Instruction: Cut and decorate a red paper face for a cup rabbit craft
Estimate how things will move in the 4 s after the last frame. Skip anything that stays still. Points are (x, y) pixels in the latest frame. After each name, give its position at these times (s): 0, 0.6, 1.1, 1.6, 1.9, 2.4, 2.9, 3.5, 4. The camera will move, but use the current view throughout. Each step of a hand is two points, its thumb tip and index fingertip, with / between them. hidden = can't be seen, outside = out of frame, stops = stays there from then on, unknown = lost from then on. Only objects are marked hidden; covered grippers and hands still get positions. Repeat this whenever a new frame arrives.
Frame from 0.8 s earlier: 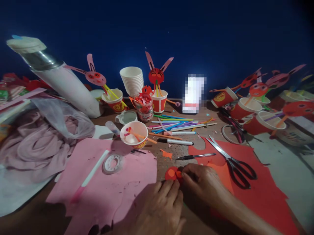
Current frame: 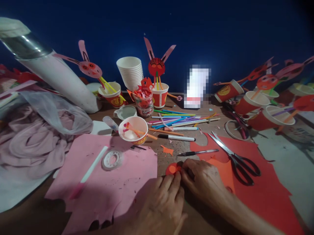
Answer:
left hand: (189, 214)/(184, 186) (190, 212)/(183, 185) (193, 209)/(184, 184) (190, 208)/(183, 183) (191, 207)/(183, 184) (192, 205)/(184, 185) (192, 205)/(184, 183) (190, 207)/(183, 185) (186, 210)/(179, 186)
right hand: (184, 169)/(186, 175) (192, 161)/(192, 167) (188, 180)/(184, 180) (188, 180)/(185, 181) (188, 180)/(184, 180) (188, 179)/(185, 181) (187, 179)/(185, 181) (186, 179)/(179, 174) (188, 179)/(180, 176)

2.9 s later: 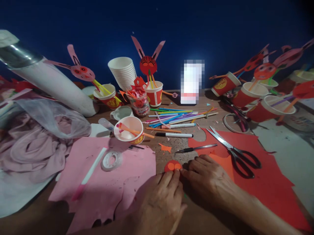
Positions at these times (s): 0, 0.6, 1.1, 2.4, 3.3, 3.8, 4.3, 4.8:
left hand: (191, 200)/(182, 179) (189, 202)/(182, 181) (185, 206)/(178, 182) (184, 210)/(177, 178) (181, 202)/(178, 177) stops
right hand: (185, 175)/(183, 177) (184, 175)/(178, 171) (186, 175)/(179, 173) (184, 174)/(180, 173) (184, 174)/(177, 170) (184, 173)/(176, 169) (184, 178)/(178, 176) (184, 177)/(178, 175)

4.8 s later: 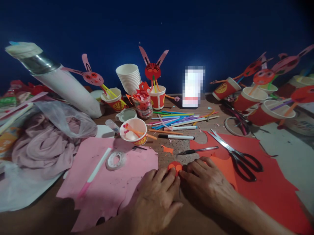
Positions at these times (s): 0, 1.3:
left hand: (184, 204)/(181, 178) (166, 188)/(172, 182)
right hand: (186, 178)/(180, 176) (184, 179)/(189, 185)

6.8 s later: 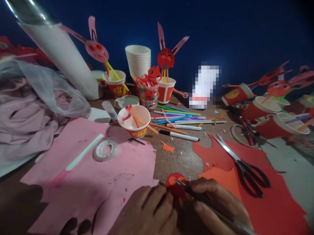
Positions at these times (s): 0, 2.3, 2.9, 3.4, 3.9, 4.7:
black pen with clear barrel: (216, 209) (204, 194) (203, 193) (235, 166) (233, 194) (215, 195)
left hand: (174, 215)/(174, 210) (173, 208)/(178, 206) (173, 208)/(177, 205) (172, 205)/(179, 201) (185, 233)/(181, 203) (174, 207)/(179, 203)
right hand: (198, 202)/(194, 194) (182, 181)/(183, 184) (183, 181)/(182, 182) (211, 154)/(213, 147) (191, 178)/(194, 184) (184, 181)/(186, 186)

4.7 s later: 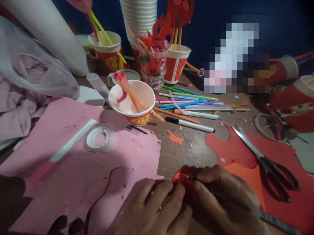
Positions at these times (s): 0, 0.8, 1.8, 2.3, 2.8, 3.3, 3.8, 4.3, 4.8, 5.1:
black pen with clear barrel: (243, 208) (241, 203) (240, 206) (241, 204) (245, 200) (245, 202) (245, 203) (243, 202) (243, 198) (243, 198)
left hand: (182, 209)/(187, 203) (181, 208)/(188, 203) (181, 208)/(186, 204) (183, 209)/(189, 205) (182, 211)/(189, 204) outside/(189, 202) (182, 212)/(188, 205) (184, 215)/(188, 204) (183, 211)/(190, 201) (193, 226)/(190, 201)
right hand: (196, 181)/(199, 188) (195, 178)/(199, 183) (199, 182)/(201, 188) (198, 179)/(202, 185) (201, 177)/(203, 181) unknown

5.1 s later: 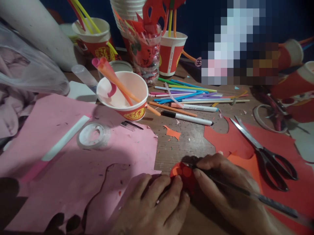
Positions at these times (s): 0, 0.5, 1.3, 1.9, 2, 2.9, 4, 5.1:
black pen with clear barrel: (240, 190) (274, 170) (237, 195) (235, 195) (234, 193) (272, 180) (267, 173) (245, 195)
left hand: (190, 218)/(187, 194) (190, 233)/(187, 192) (182, 215)/(184, 196) (191, 229)/(185, 195) (192, 230)/(185, 195) (191, 231)/(187, 191) (189, 232)/(185, 188) (191, 216)/(185, 193)
right hand: (198, 170)/(200, 174) (229, 152)/(233, 143) (193, 177)/(193, 179) (191, 175)/(192, 176) (192, 174)/(193, 176) (211, 159)/(215, 165) (213, 157)/(219, 159) (200, 171)/(203, 179)

